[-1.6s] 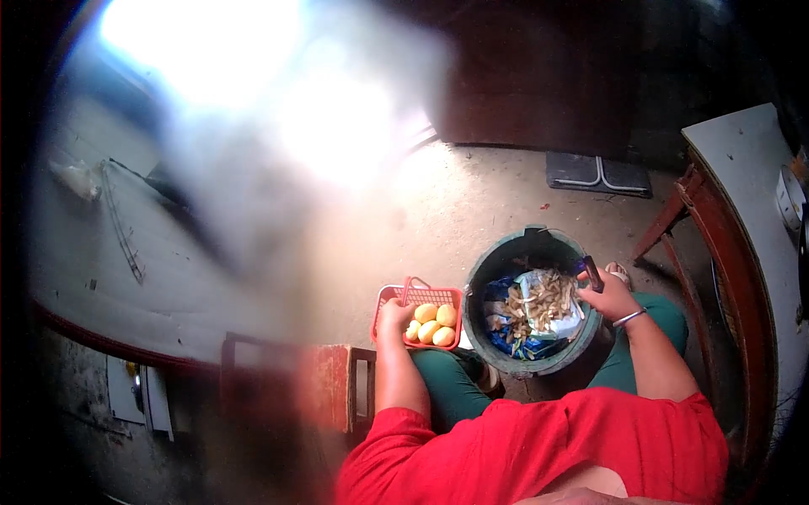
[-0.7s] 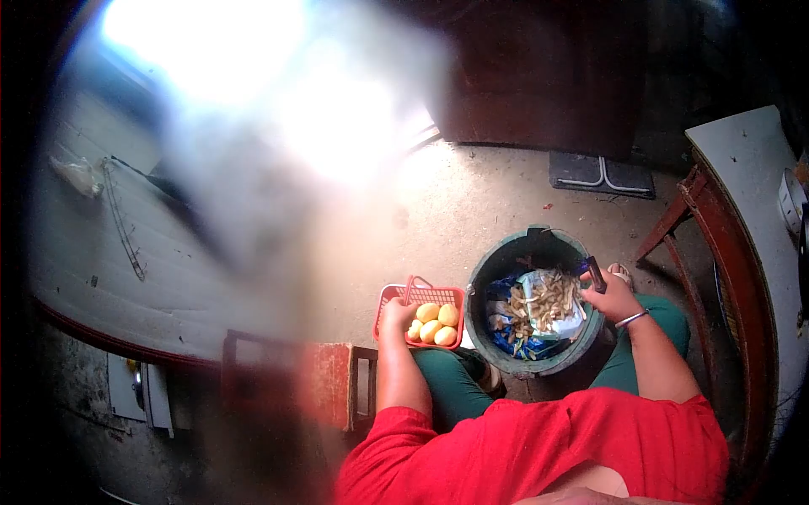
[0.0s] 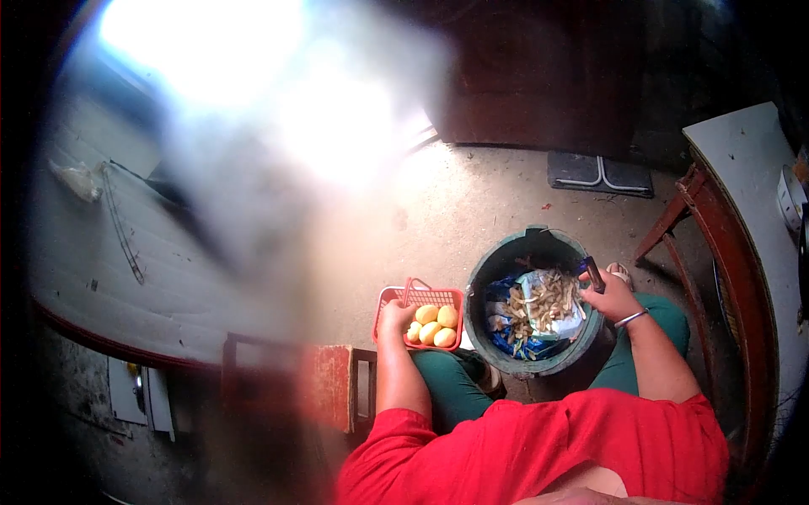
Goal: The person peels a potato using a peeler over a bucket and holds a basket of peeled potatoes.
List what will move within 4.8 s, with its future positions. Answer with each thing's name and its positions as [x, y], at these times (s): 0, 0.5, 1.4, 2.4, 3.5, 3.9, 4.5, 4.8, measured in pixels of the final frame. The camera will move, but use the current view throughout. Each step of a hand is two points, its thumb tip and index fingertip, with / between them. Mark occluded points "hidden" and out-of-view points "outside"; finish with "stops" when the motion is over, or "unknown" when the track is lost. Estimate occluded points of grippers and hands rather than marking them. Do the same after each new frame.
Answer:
dark peeler and knife bundle: [593, 275] [593, 276] [593, 277] [593, 278] [596, 278] [595, 279] [553, 278] [538, 282]
right hand: [582, 294]/[584, 283] [582, 295]/[585, 283] [583, 295]/[586, 285] [584, 295]/[588, 284] [584, 296]/[588, 284] [582, 295]/[583, 290] [540, 290]/[539, 293] [526, 290]/[525, 292]

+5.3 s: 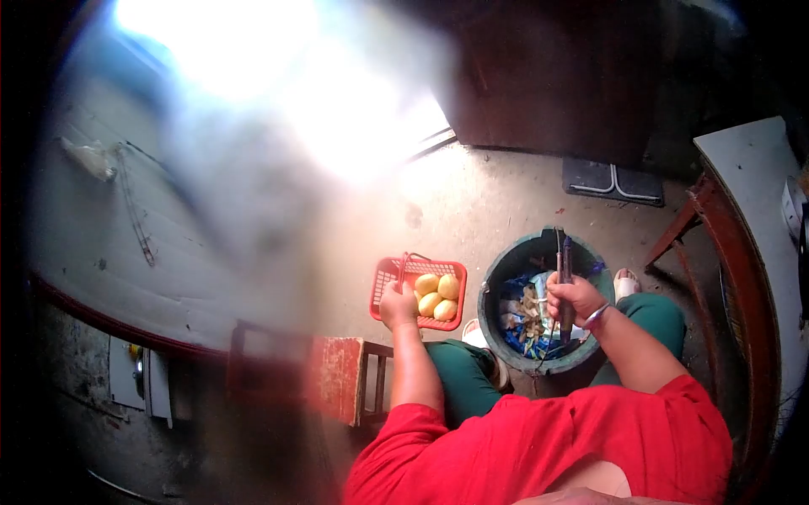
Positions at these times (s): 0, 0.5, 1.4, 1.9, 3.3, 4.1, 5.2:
right hand: [551, 288]/[553, 288] [557, 294]/[556, 295] [549, 274]/[549, 275] [553, 270]/[549, 271] [550, 265]/[546, 267] stops

